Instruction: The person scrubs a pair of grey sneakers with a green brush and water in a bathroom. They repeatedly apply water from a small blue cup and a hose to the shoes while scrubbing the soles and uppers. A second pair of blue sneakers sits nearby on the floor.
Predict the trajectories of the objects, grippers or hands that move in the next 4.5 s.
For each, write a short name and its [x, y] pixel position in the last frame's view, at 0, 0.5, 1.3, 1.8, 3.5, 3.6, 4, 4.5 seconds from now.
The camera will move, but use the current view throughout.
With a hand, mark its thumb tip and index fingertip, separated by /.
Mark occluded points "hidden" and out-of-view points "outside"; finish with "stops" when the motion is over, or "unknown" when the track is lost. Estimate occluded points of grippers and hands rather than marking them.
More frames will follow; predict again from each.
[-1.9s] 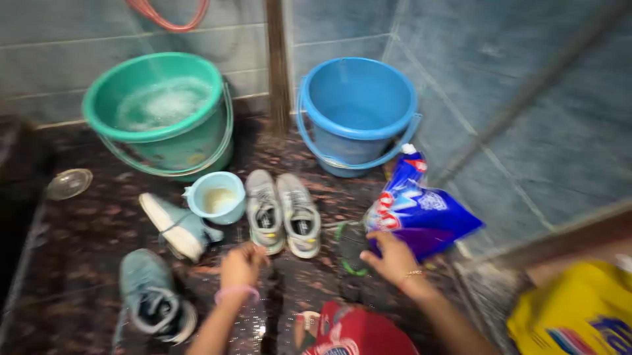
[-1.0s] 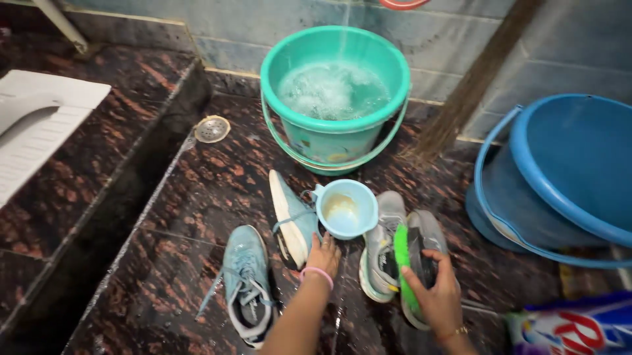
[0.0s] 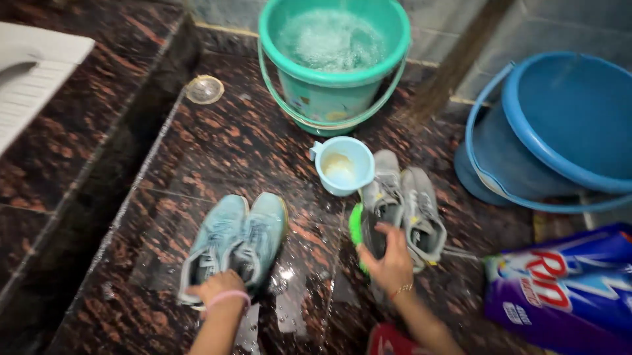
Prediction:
green and black scrub brush: [365, 233] [406, 234] [364, 228] [300, 243] [331, 210] [330, 203] hidden hidden
grey sneaker: [382, 197] [374, 191] [315, 262] [310, 272] [300, 250] [302, 245] hidden hidden
light blue sneaker: [259, 242] [241, 252] stops
light blue sneaker: [213, 247] [199, 250] stops
left hand: [236, 278]/[231, 275] [380, 226]/[379, 226] [300, 254]/[311, 256] [287, 253]/[317, 253] [278, 225]/[310, 228] [283, 222]/[314, 224] [298, 163]/[310, 171] [323, 107]/[314, 118]
right hand: [362, 247]/[380, 227] [401, 248]/[419, 231] [365, 237]/[363, 202] [322, 226]/[328, 207] [324, 232]/[327, 210] [321, 231]/[325, 210] [351, 119]/[367, 132] [334, 16]/[343, 7]

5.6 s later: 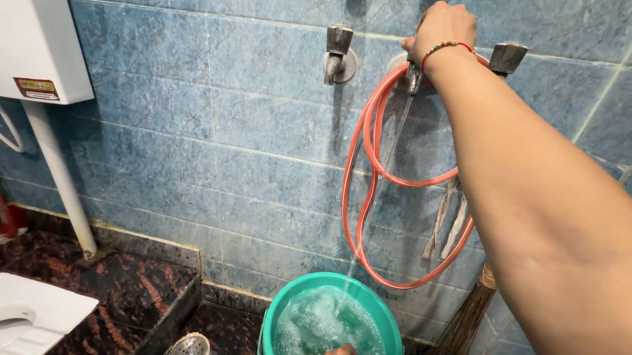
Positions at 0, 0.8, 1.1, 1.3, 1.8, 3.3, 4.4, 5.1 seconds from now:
left hand: outside/[355, 350] outside outside outside outside outside outside outside
right hand: [406, 45]/[424, 37] outside outside outside outside outside outside outside

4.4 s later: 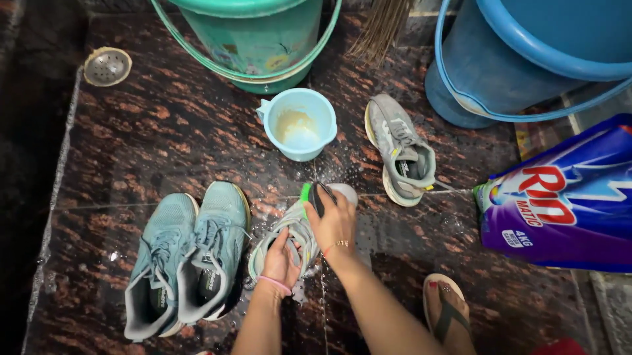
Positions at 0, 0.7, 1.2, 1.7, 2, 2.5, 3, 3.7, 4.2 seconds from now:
green and black scrub brush: [316, 200] [322, 203] [302, 254] [292, 228] [297, 221] [313, 217] [264, 283] [340, 250] [322, 248]
grey sneaker: [296, 237] [296, 238] [306, 234] [309, 235] [302, 237] [295, 262] [325, 253] [311, 252] [310, 250]
left hand: [284, 227]/[297, 226] [281, 229]/[299, 226] [281, 238]/[302, 231] [279, 235]/[303, 226] [275, 233]/[305, 224] [321, 261]/[315, 248] [339, 272]/[332, 261] [329, 263]/[323, 245] [332, 257]/[327, 245]
right hand: [306, 216]/[318, 194] [314, 215]/[324, 193] [296, 264]/[299, 234] [293, 251]/[296, 222] [293, 243]/[299, 216] [318, 237]/[314, 209] [261, 308]/[250, 284] [328, 271]/[319, 243] [322, 276]/[309, 245]

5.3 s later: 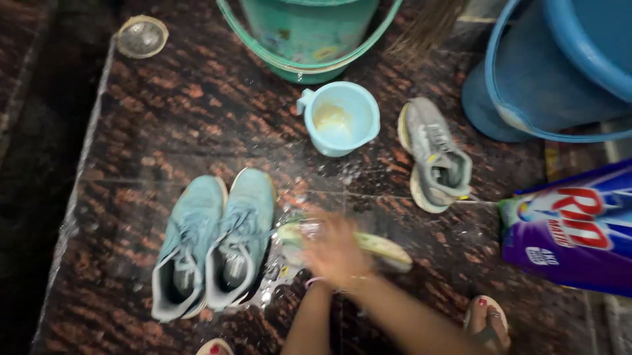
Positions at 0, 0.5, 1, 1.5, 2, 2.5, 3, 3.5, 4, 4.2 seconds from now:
green and black scrub brush: [324, 242] [322, 246] [344, 237] [328, 226] [372, 218] [315, 227] [350, 201] [427, 212] [381, 144] [354, 249]
grey sneaker: [344, 250] [354, 258] [353, 248] [349, 244] [339, 220] [357, 228] [340, 222] [364, 223] [346, 221] [329, 222]
left hand: [348, 247]/[341, 236] [353, 248]/[346, 237] [356, 245]/[349, 235] [324, 237]/[313, 230] [358, 246]/[357, 239] [373, 243]/[362, 219] [350, 237]/[344, 220] [338, 209]/[351, 210] [344, 224]/[341, 224] [332, 225]/[333, 224]
right hand: [307, 259]/[298, 235] [303, 263]/[296, 236] [325, 260]/[318, 236] [307, 254]/[299, 229] [357, 243]/[359, 215] [322, 247]/[309, 222] [350, 219]/[345, 194] [424, 211]/[441, 198] [376, 158]/[391, 137] [348, 241]/[356, 215]

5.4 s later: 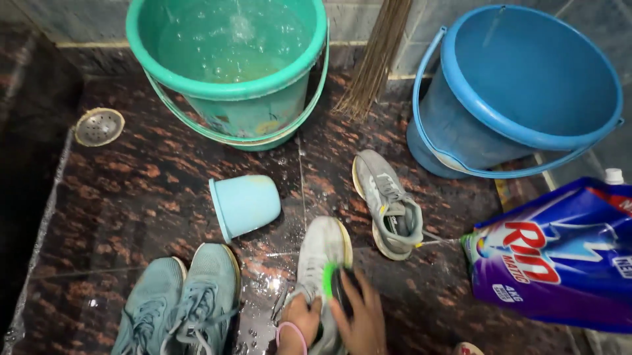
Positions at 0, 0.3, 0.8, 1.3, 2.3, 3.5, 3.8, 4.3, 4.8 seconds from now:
green and black scrub brush: [339, 286] [338, 253] [336, 280] [330, 234] [315, 292] [316, 250] [324, 257] [312, 216] [323, 233]
grey sneaker: [320, 280] [305, 287] [275, 297] [281, 289] [280, 286] [287, 284] [290, 286] [288, 288] [291, 292]
left hand: [319, 296]/[312, 295] [311, 307]/[299, 311] [285, 296]/[278, 291] [286, 293]/[286, 294] [280, 279]/[290, 285] [300, 286]/[301, 286] [303, 286]/[300, 292] [304, 286]/[300, 296] [305, 286]/[304, 292]
right hand: [329, 299]/[342, 269] [334, 260]/[350, 239] [337, 282]/[350, 261] [334, 233]/[343, 220] [321, 275]/[329, 257] [314, 266]/[322, 242] [313, 263]/[321, 238] [314, 232]/[321, 215] [323, 226]/[326, 217]

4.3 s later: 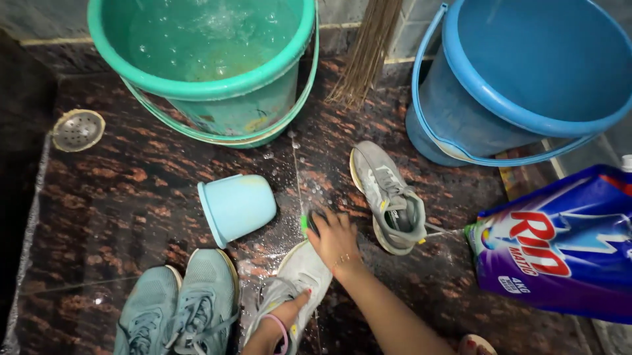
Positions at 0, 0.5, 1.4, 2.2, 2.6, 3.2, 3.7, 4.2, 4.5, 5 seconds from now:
green and black scrub brush: [312, 223] [323, 239] [275, 286] [266, 277] [338, 253] [302, 311] [323, 312] [332, 268] [377, 272] [297, 258]
grey sneaker: [291, 294] [294, 298] [300, 307] [301, 292] [298, 293] [304, 316] [307, 322] [297, 334] [317, 324] [300, 314]
left hand: [307, 291]/[303, 300] [307, 293]/[307, 297] [320, 305]/[313, 288] [319, 289]/[308, 271] [319, 285]/[316, 289] [265, 292]/[313, 279] [269, 303]/[318, 283] [277, 306]/[311, 284] [350, 352]/[326, 347] [306, 323]/[311, 337]
right hand: [314, 240]/[321, 221] [324, 233]/[327, 221] [279, 294]/[267, 278] [270, 287]/[257, 272] [340, 268]/[331, 244] [302, 322]/[304, 294] [324, 327]/[327, 295] [328, 278]/[335, 253] [388, 257]/[393, 244] [291, 268]/[301, 242]

